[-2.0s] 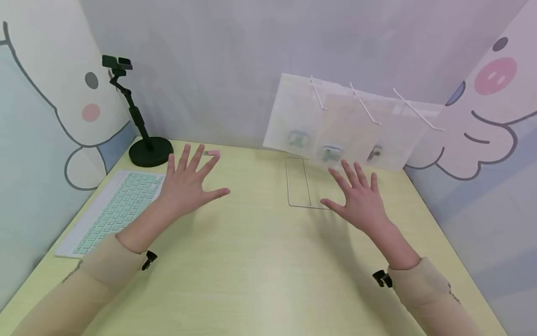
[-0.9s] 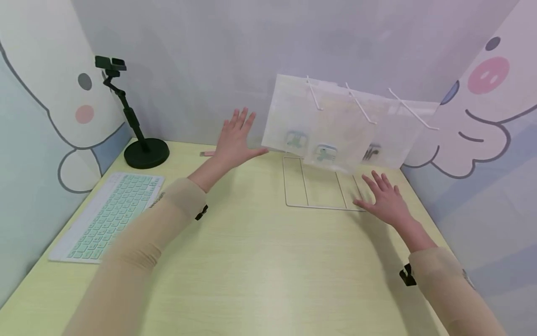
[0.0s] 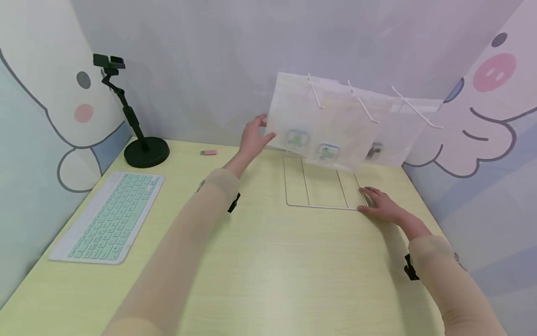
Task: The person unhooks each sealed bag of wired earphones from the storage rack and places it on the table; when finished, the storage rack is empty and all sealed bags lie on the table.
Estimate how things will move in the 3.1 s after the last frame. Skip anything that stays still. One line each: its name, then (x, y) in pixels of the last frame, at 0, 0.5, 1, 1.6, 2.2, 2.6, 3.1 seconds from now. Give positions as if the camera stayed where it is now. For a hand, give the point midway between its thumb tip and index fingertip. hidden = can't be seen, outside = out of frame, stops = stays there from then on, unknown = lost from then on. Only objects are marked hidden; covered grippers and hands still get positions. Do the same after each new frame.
white sealed bag of blue earphones: (295, 114) (295, 115) (292, 116) (284, 116) (276, 112) (273, 111) (269, 109)
left hand: (270, 122) (271, 130) (268, 131) (262, 127) (250, 112) (246, 106) (242, 96)

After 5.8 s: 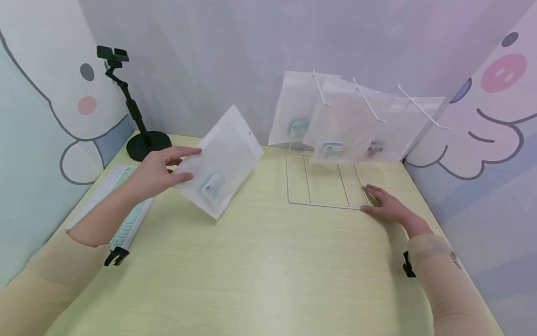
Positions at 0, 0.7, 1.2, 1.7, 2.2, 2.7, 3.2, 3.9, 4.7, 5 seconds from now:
white sealed bag of blue earphones: (220, 162) (200, 182) (195, 189) (198, 187) (198, 182) (202, 177) stops
left hand: (195, 163) (175, 179) (175, 189) (178, 190) (176, 185) (199, 156) (240, 127) (277, 121) stops

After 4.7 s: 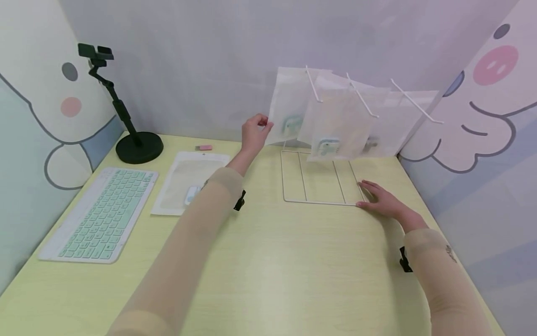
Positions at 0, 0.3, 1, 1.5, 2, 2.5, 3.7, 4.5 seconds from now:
white sealed bag of teal earphones: (292, 106) (291, 107) (284, 106) (280, 106) (277, 108) (276, 112) (268, 111) (270, 111)
left hand: (271, 121) (269, 120) (261, 118) (255, 116) (249, 113) (250, 115) (230, 108) (230, 108)

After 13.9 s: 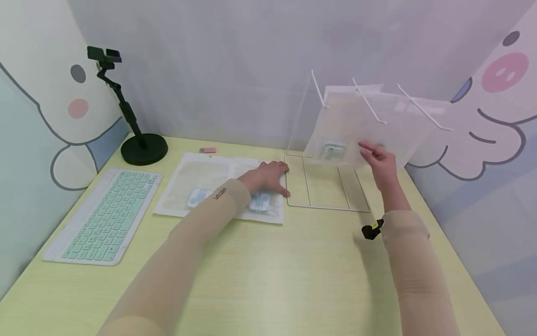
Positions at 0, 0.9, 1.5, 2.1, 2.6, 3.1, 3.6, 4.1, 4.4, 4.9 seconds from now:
glossy sealed bag of light blue earphones: (351, 130) (368, 137) (380, 141) (389, 154) (397, 161) (403, 163) (399, 187) (389, 217) (381, 234) (362, 250)
right hand: (365, 146) (392, 148) (411, 149) (428, 157) (439, 164) (447, 167) (437, 189) (418, 213) (404, 227) (383, 245)

